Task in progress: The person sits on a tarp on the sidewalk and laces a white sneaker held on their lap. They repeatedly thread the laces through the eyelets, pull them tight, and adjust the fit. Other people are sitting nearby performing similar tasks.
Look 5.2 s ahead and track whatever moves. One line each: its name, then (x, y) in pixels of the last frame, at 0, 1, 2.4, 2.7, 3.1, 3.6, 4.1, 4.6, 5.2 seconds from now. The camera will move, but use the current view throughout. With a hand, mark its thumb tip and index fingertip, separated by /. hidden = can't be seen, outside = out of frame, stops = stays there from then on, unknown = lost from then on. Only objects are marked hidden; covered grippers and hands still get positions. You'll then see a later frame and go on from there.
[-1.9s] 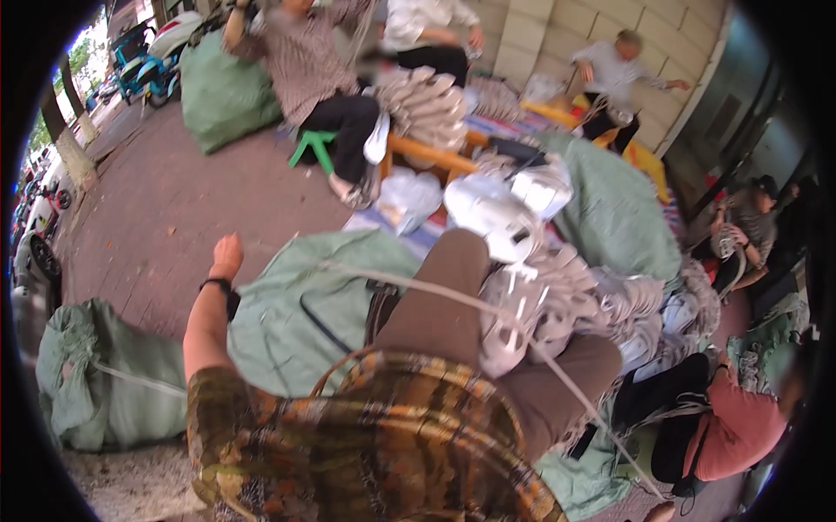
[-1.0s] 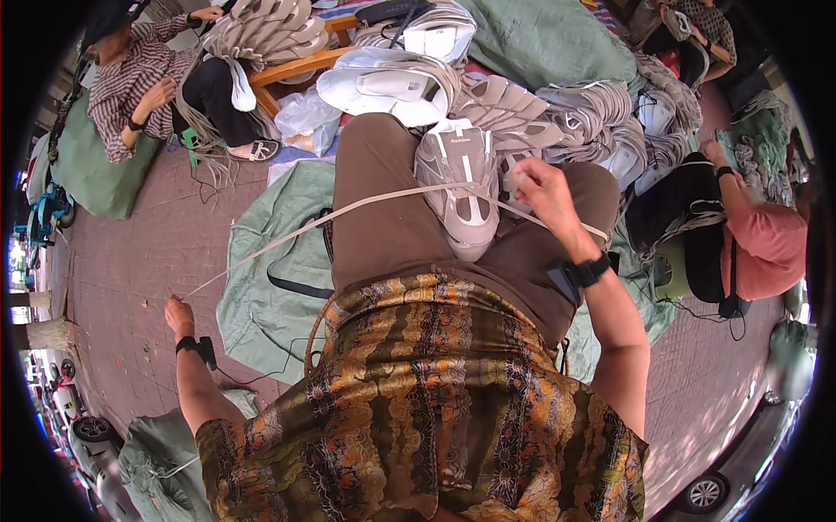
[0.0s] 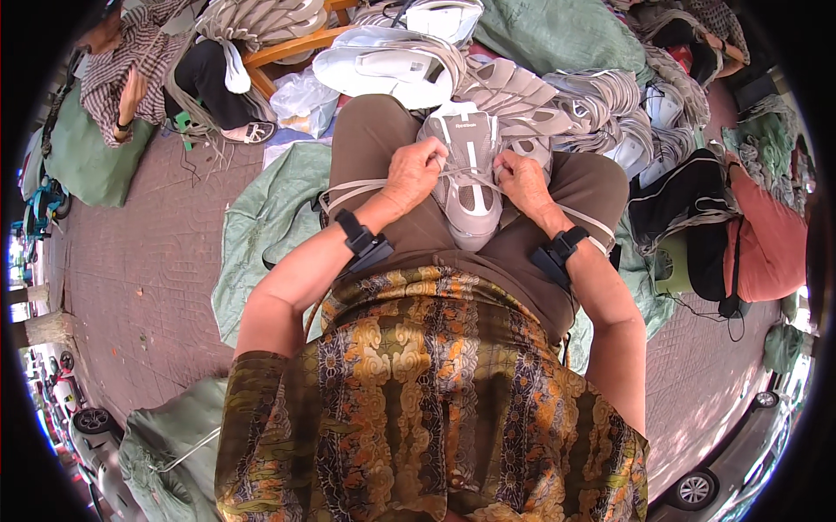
left hand: (440, 157)/(443, 155) (450, 171)/(453, 168) (451, 157)/(459, 144) (447, 182)/(447, 164) (440, 185)/(439, 172) (448, 180)/(442, 171) (440, 172)/(443, 172) (441, 172)/(442, 174) (455, 166)/(453, 166)
right hand: (502, 170)/(498, 165) (502, 172)/(495, 171) (509, 156)/(502, 149) (495, 173)/(487, 161) (498, 179)/(493, 170) (550, 179)/(548, 171) (497, 168)/(492, 165) (503, 172)/(500, 171) (485, 171)/(488, 167)

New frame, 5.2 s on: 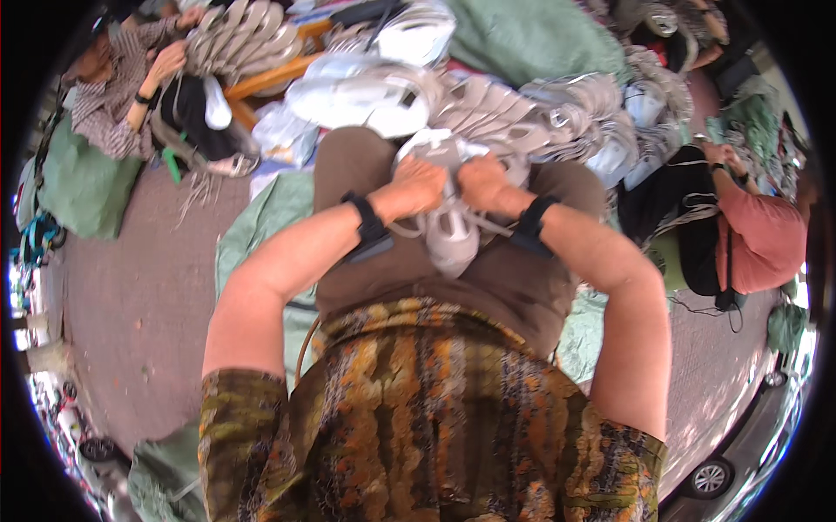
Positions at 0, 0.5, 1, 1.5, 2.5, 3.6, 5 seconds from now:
left hand: (434, 189)/(432, 189) (417, 191)/(413, 191) (448, 183)/(443, 183) (437, 162)/(437, 170) (452, 174)/(452, 175) (461, 183)/(460, 187) unknown
right hand: (464, 191)/(467, 187) (433, 166)/(437, 168) (438, 159)/(438, 167) (444, 176)/(446, 178) (457, 170)/(459, 174) (461, 174)/(460, 174) (464, 171)/(445, 167)

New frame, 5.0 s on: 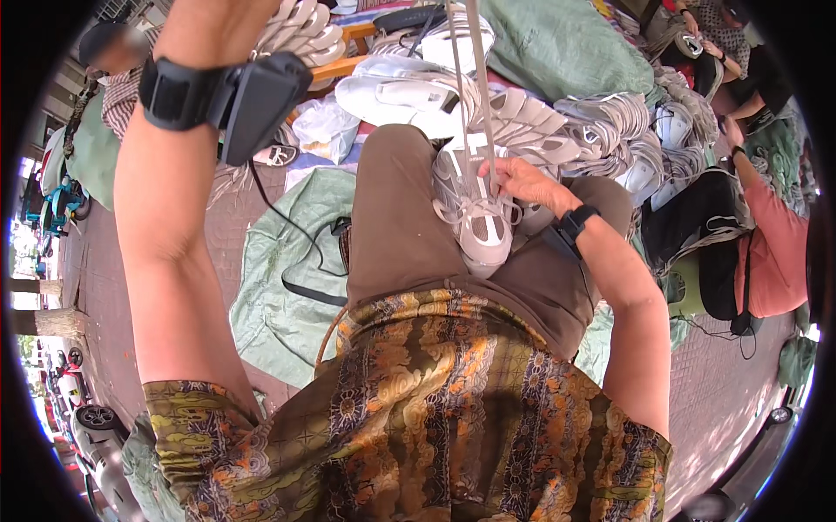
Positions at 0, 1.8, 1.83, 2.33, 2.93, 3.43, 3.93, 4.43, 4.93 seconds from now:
right hand: (500, 179)/(482, 173) (489, 133)/(483, 151) (486, 134)/(480, 152) (484, 81)/(477, 101) outside/(426, 29) (389, 10)/(386, 56) (564, 5)/(552, 18) (549, 17)/(536, 30) (569, 22)/(554, 33)

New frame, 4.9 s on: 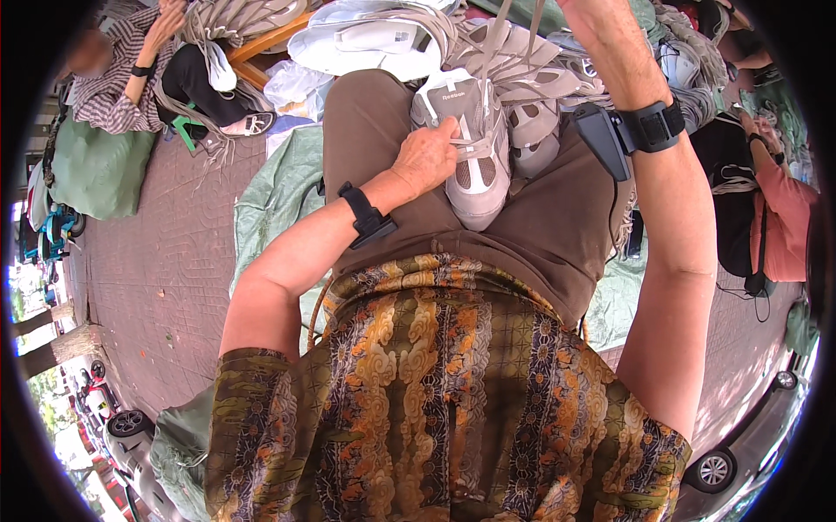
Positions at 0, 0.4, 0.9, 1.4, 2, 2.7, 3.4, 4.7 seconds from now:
long gray shoelace: (473, 147) (471, 149) (470, 148) (458, 151) (470, 145) (457, 142) (460, 139) (470, 140)
left hand: (449, 147)/(450, 133) (447, 150)/(451, 146) (444, 139)/(439, 129) (448, 121)/(424, 104) (448, 121)/(430, 102) (439, 73)/(450, 70) (315, 67)/(334, 73) (427, 124)/(427, 124)

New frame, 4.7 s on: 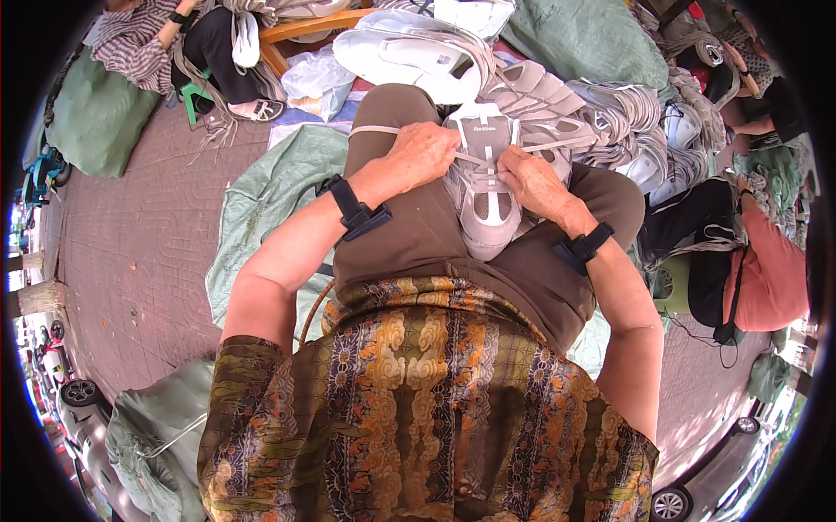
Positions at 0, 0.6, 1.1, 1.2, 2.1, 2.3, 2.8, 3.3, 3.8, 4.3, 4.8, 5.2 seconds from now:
left hand: (450, 149)/(449, 149) (442, 158)/(440, 159) (435, 167)/(439, 162) (429, 166)/(433, 162) (425, 161)/(425, 158) (423, 160)/(423, 157) (423, 159)/(420, 162) (414, 157)/(411, 161) (359, 156)/(360, 143) (223, 173)/(222, 172) (180, 212)/(180, 213) (169, 232)/(169, 230)
right hand: (506, 175)/(505, 169) (499, 166)/(499, 166) (501, 173)/(500, 169) (496, 166)/(497, 168) (506, 166)/(512, 165) (515, 168)/(516, 165) (538, 149)/(545, 160) (546, 157)/(554, 159) (639, 155)/(634, 146) (723, 227)/(722, 219) (743, 285)/(744, 279) (727, 250)/(725, 239)

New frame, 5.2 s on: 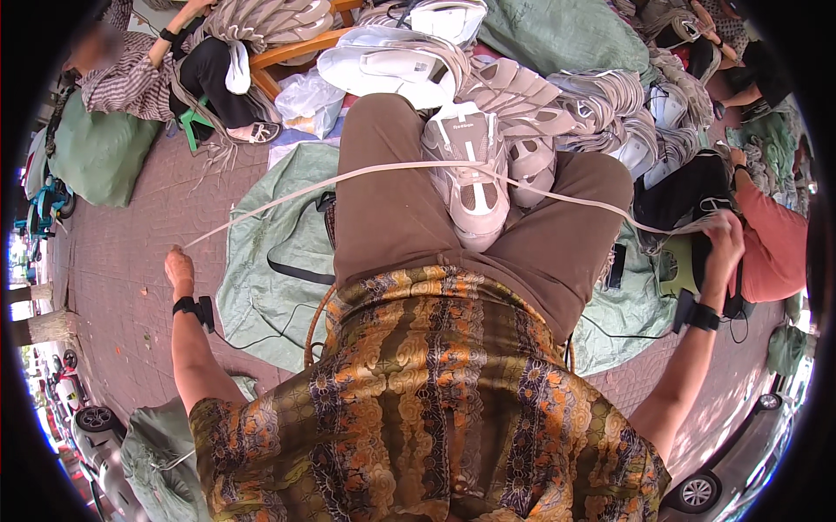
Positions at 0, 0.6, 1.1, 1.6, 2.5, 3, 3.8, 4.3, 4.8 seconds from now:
long gray shoelace: (473, 167) (472, 167) (473, 171) (475, 171) (478, 172) (476, 178) (475, 177) (482, 175) (461, 218)
left hand: (179, 250)/(179, 248) (420, 136)/(425, 133) (444, 159)/(446, 157) (442, 162)/(446, 160) (443, 164)/(452, 152) (447, 172)/(450, 160) (452, 158)/(456, 158) (469, 182)/(467, 179) (510, 351)/(499, 336)
right hand: (723, 219)/(720, 209) (508, 154)/(505, 154) (506, 159)/(503, 152) (509, 167)/(504, 152) (532, 136)/(519, 123) (508, 164)/(500, 156) (500, 159)/(496, 160) (479, 135)/(484, 137) (326, 193)/(316, 191)

